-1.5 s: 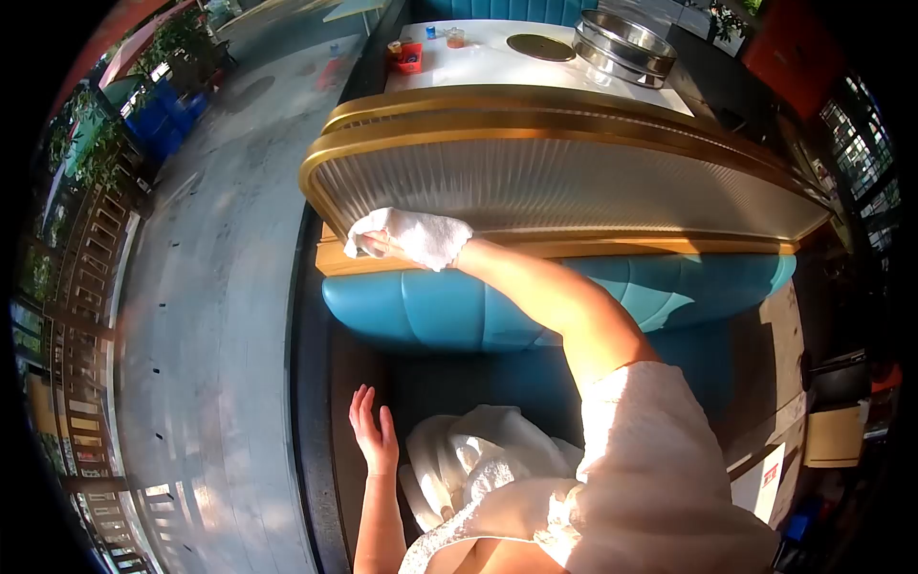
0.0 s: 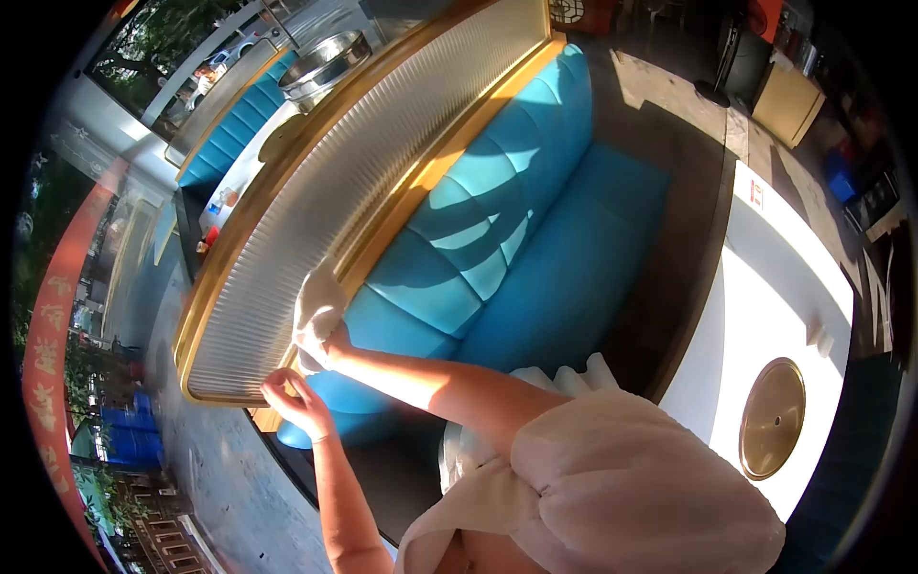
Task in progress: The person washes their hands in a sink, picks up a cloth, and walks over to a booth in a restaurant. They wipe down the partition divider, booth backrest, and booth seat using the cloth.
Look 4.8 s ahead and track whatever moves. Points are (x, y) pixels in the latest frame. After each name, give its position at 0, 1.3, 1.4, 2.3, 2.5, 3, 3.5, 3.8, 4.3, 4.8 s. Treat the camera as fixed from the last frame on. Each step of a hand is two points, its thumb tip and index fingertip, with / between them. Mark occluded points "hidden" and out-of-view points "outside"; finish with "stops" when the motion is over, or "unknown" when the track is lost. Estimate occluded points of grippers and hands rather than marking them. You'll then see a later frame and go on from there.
white cleaning cloth: (317, 311) (296, 424) (269, 429) (256, 448) (292, 417) (353, 304) (301, 431) (300, 443) (326, 359) (340, 356)
left hand: (298, 365)/(290, 365) (290, 414)/(266, 427) (269, 411)/(241, 432) (253, 422)/(248, 425) (287, 403)/(278, 406) (332, 297)/(323, 300) (296, 416)/(295, 422) (290, 432)/(296, 438) (294, 357)/(298, 363) (342, 337)/(330, 341)
right hand: (298, 316)/(296, 304) (347, 168)/(341, 142) (277, 168)/(268, 145) (250, 175)/(248, 177) (247, 179)/(249, 177) (250, 178)/(256, 177) (249, 180)/(254, 179) (247, 184)/(251, 182) (256, 174)/(257, 172) (400, 393)/(395, 387)

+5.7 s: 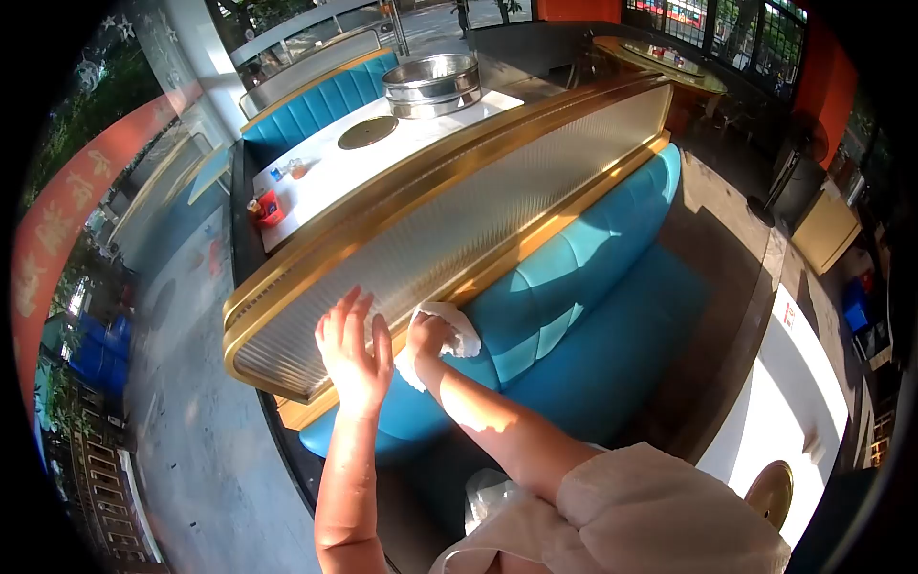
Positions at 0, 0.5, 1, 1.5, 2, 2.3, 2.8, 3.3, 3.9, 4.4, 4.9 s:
white cleaning cloth: (445, 333) (521, 268) (545, 244) (456, 336) (324, 428) (335, 425) (491, 311) (572, 250) (641, 190) (664, 162) (664, 163)
left hand: (377, 321)/(369, 299) (399, 195)/(376, 179) (404, 186)/(382, 171) (328, 252)/(306, 232) (288, 301)/(261, 269) (280, 295)/(266, 263) (272, 293)/(260, 259) (273, 259)/(265, 248) (612, 99)/(591, 81) (613, 98)/(594, 80) (615, 99)/(599, 80)
right hand: (417, 312)/(422, 320) (495, 251)/(495, 260) (521, 232)/(528, 231) (431, 363)/(439, 352) (326, 455)/(317, 446) (341, 450)/(335, 442) (484, 302)/(490, 288) (563, 230)/(565, 223) (632, 177)/(634, 173) (663, 149)/(664, 146) (663, 151)/(666, 152)

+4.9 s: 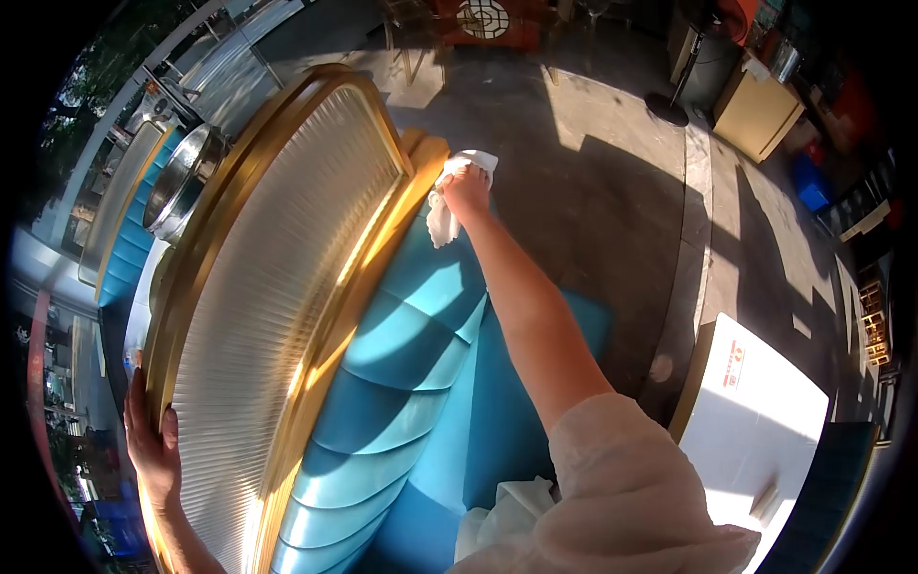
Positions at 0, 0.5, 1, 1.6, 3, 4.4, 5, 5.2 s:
white cleaning cloth: (453, 198) (375, 338) (314, 500) (311, 499) (320, 515) (370, 498) outside outside
left hand: (165, 410)/(135, 370) (171, 414)/(134, 379) (173, 408)/(139, 366) (165, 469)/(128, 430) (162, 471)/(130, 439) (163, 473)/(130, 447) (159, 463)/(133, 439) (161, 464)/(131, 438)
right hand: (443, 178)/(454, 171) (342, 362)/(348, 347) (294, 523)/(291, 505) (296, 518)/(286, 507) (326, 541)/(315, 534) (381, 469)/(366, 467) outside/(573, 570) outside

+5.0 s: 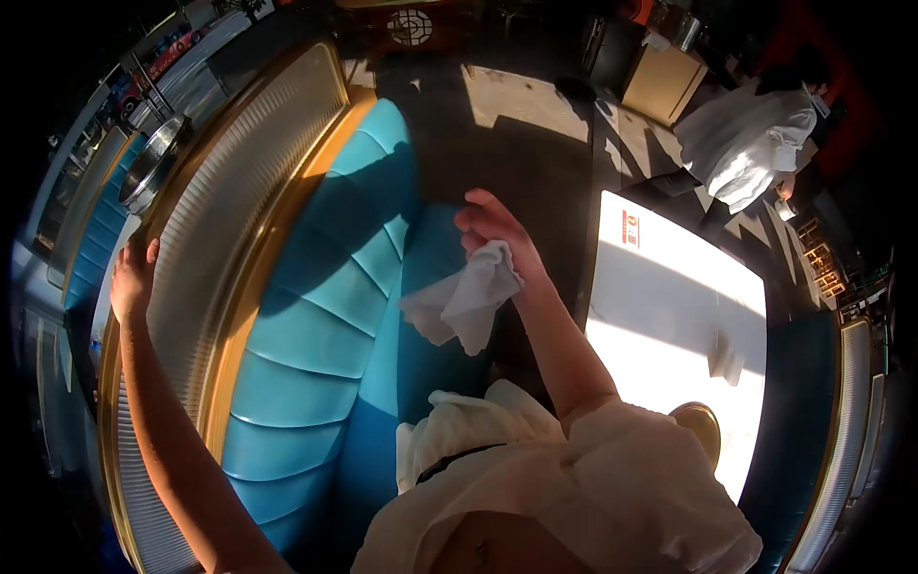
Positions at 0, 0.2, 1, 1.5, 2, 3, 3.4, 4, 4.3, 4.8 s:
white cleaning cloth: (466, 298) (463, 293) (307, 381) (290, 410) (319, 391) (350, 324) (353, 268) (389, 225) (373, 231) (411, 211)
left hand: (152, 242)/(132, 236) (154, 243)/(131, 235) (264, 372)/(265, 370) (265, 410)/(261, 407) (298, 383)/(285, 386) (315, 306)/(305, 316) (324, 246)/(314, 253) (372, 226)/(369, 227) (351, 205)/(352, 214) (449, 227)/(442, 216)
right hand: (471, 228)/(460, 206) (479, 220)/(470, 189) (258, 346)/(235, 330) (246, 390)/(213, 379) (270, 365)/(241, 352) (313, 287)/(278, 273) (331, 227)/(298, 216) (361, 198)/(351, 191) (394, 248)/(386, 235) (396, 218)/(393, 216)

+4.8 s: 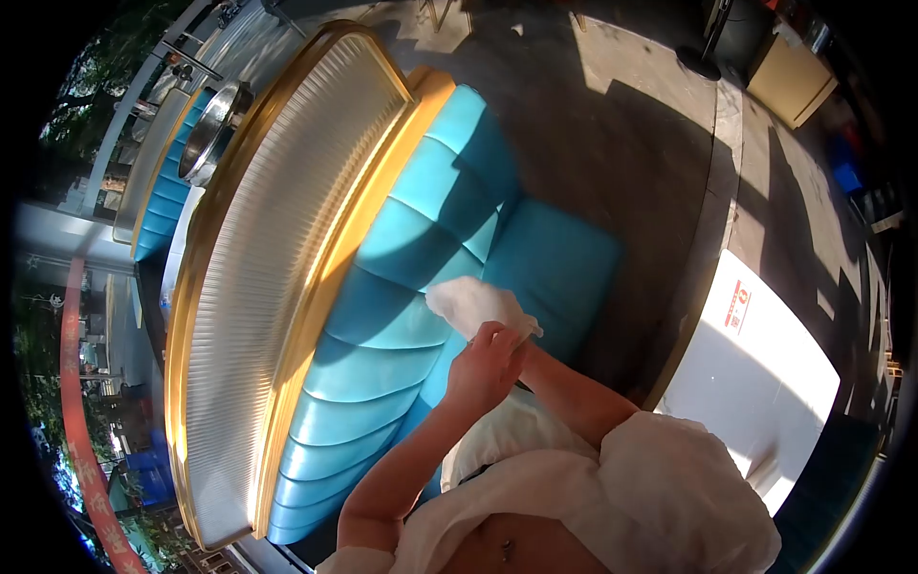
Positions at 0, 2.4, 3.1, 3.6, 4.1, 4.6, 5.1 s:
white cleaning cloth: (478, 306) (490, 217) (470, 217) (502, 162) (442, 240) (495, 187) (482, 271)
left hand: (517, 353)/(511, 334) (133, 272)/(118, 267) (131, 280)/(119, 272) (138, 277)/(125, 262) (154, 262)/(139, 252) (128, 273)/(119, 272) (135, 258)/(125, 255)
right hand: (461, 301)/(459, 293) (488, 220)/(480, 209) (472, 217)/(480, 220) (512, 162)/(513, 162) (452, 233)/(453, 228) (521, 163)/(517, 169) (485, 274)/(493, 265)

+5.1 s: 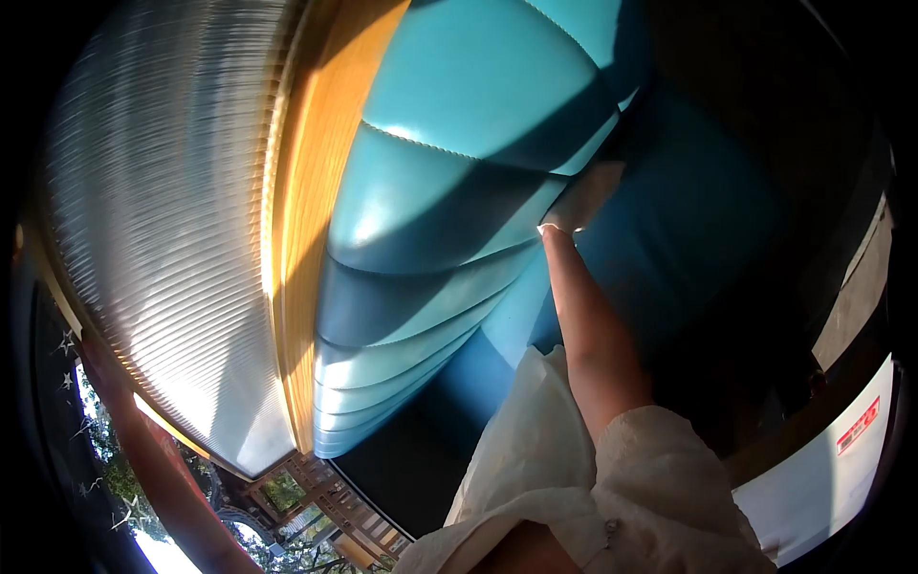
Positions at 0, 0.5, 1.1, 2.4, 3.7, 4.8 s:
white cleaning cloth: (584, 198) (441, 219) (578, 181) (462, 277) (474, 233) (558, 159)
right hand: (588, 205)/(602, 192) (467, 232)/(450, 203) (594, 142)/(592, 148) (453, 249)/(452, 245) (468, 220)/(471, 211) (538, 145)/(546, 127)

